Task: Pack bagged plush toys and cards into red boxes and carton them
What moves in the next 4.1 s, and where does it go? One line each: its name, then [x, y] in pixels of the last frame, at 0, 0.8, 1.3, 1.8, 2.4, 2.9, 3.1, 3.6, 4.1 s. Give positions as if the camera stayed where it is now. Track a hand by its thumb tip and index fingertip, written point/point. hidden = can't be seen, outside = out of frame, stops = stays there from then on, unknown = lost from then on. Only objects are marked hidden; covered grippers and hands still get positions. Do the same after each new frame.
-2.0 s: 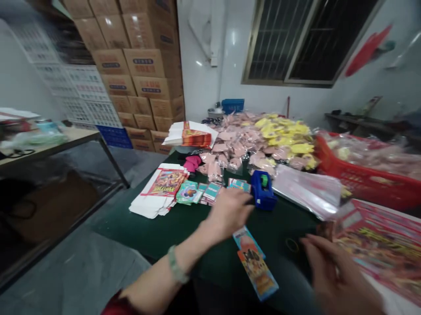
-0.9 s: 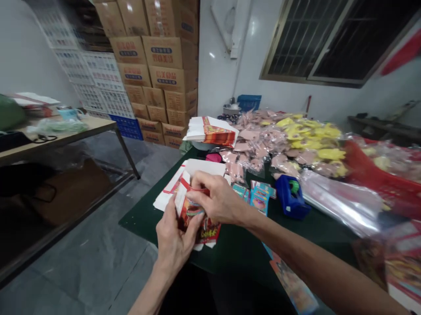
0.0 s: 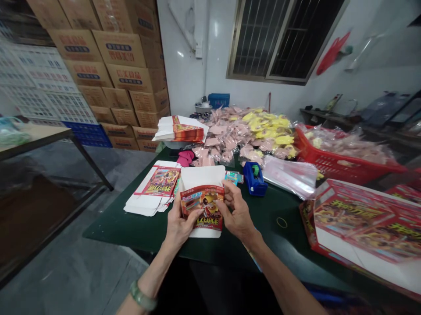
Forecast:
red printed toy box: [203, 207] [204, 211] [207, 210] [212, 214] [213, 214] [213, 213] [211, 212] [200, 210] [205, 203]
left hand: [201, 209]/[190, 193] [182, 199]/[183, 192] [190, 200]/[190, 203] [204, 203]/[209, 194] [199, 210]/[210, 204] [200, 221]/[211, 208] [205, 222]/[211, 211] [197, 215]/[193, 202] [202, 208]/[200, 198]
right hand: [219, 202]/[222, 182] [227, 201]/[226, 192] [230, 205]/[221, 199] [230, 204]/[227, 201] [229, 208]/[226, 208] [232, 213]/[226, 206] [230, 218]/[227, 207] [260, 185]/[269, 182] [260, 177]/[263, 182]

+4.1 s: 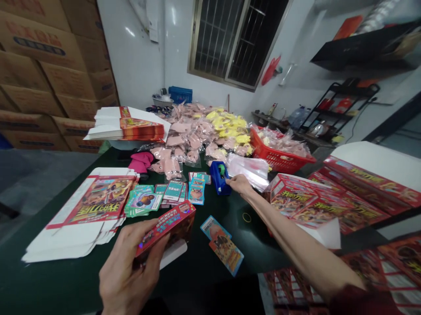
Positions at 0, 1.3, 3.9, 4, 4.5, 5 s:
red printed toy box: [168, 232] [167, 233] [144, 239] [146, 265] [156, 309] [187, 296]
bagged pale yellow plush toy: hidden hidden [212, 123] [199, 140] [182, 235] [193, 241]
left hand: [164, 235]/[161, 222] [161, 232]/[156, 220] [138, 237]/[133, 222] [143, 245]/[140, 224] [163, 281]/[167, 240] [183, 278]/[184, 248]
right hand: [227, 177]/[230, 182] [226, 191]/[225, 195] [217, 122]/[216, 121] [215, 133]/[214, 121] [197, 218]/[173, 229] [151, 218]/[120, 219]

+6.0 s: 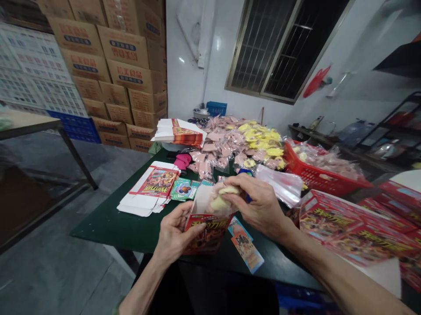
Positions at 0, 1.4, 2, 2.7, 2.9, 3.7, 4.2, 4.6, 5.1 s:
red printed toy box: [206, 230] [203, 221] [176, 217] [176, 217] [175, 217] [175, 220] [202, 227] [203, 233] [200, 221]
bunch of blue and orange picture cards: hidden [222, 184] [226, 187] [226, 179] [215, 183] [207, 186] [242, 176] [206, 210] [204, 206]
left hand: [206, 224]/[200, 206] [201, 225]/[180, 201] [170, 217]/[160, 202] [170, 213]/[159, 198] [170, 214]/[158, 199] [170, 212]/[157, 196] [196, 222]/[186, 201] [204, 230]/[182, 210] [195, 220]/[189, 207]
right hand: [223, 194]/[220, 191] [206, 238]/[202, 216] [222, 198]/[220, 198] [227, 181]/[225, 174] [212, 185]/[211, 184] [209, 187]/[209, 192] [253, 172]/[258, 162] [212, 209]/[208, 206] [223, 214]/[234, 194]

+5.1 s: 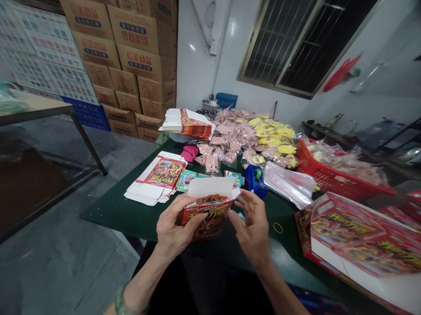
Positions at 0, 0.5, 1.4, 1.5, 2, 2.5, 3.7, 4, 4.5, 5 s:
left hand: [201, 214]/[195, 200] [196, 201]/[195, 197] [201, 205]/[203, 203] [201, 208]/[202, 207] [207, 229]/[206, 213] [199, 220]/[206, 218] [208, 214]/[202, 205] [207, 214]/[200, 204] [205, 213]/[199, 205] [206, 214]/[202, 206]
right hand: [231, 210]/[243, 190] [237, 214]/[231, 210] [232, 217]/[228, 213] [231, 220]/[225, 214] [227, 228]/[226, 220] [228, 223]/[228, 215] unknown

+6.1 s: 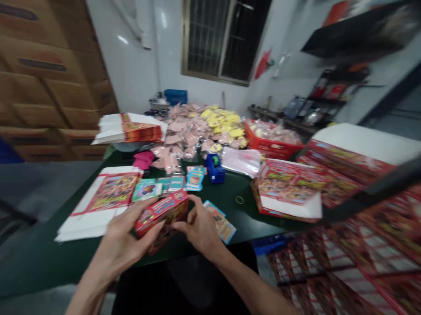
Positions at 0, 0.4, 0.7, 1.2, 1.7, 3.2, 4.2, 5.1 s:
red printed toy box: [164, 220] [264, 208] [319, 188] [295, 195] stops
red printed toy box: [111, 192] [111, 192] [111, 192] [111, 192] [114, 194] [166, 208] [166, 217] [171, 217]
left hand: [163, 221]/[162, 200] [248, 212]/[237, 173] [279, 223]/[285, 208] [237, 215]/[241, 201] [121, 223]/[122, 210] [157, 211]/[149, 205] [142, 213]/[125, 201] [145, 208]/[156, 203]
right hand: [176, 223]/[187, 196] [271, 217]/[267, 199] [328, 188]/[324, 176] [293, 183]/[307, 167] [119, 177]/[118, 172] [181, 184]/[191, 175] [183, 200]/[175, 195] [189, 196]/[188, 193]

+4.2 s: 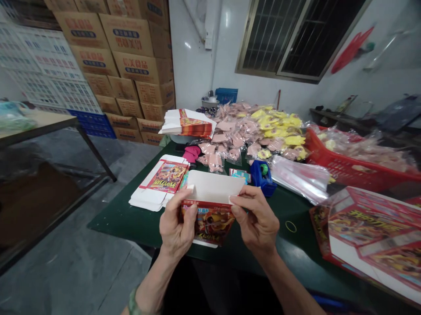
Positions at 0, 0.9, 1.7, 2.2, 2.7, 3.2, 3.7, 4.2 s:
red printed toy box: [210, 218] [227, 227] [244, 241] [237, 227] [223, 216] [205, 217] [209, 221] [219, 219]
left hand: [191, 207]/[181, 192] [199, 206]/[208, 204] [205, 222]/[215, 212] [207, 226]/[217, 219] [209, 218]/[197, 198] [207, 215]/[197, 198] [207, 216]/[197, 199] [208, 212]/[195, 196]
right hand: [234, 209]/[230, 202] [241, 205]/[239, 202] [245, 215]/[239, 212] [240, 223]/[238, 215] [280, 184]/[277, 185] [272, 173]/[272, 176] [274, 172]/[274, 174] [268, 184]/[271, 183]

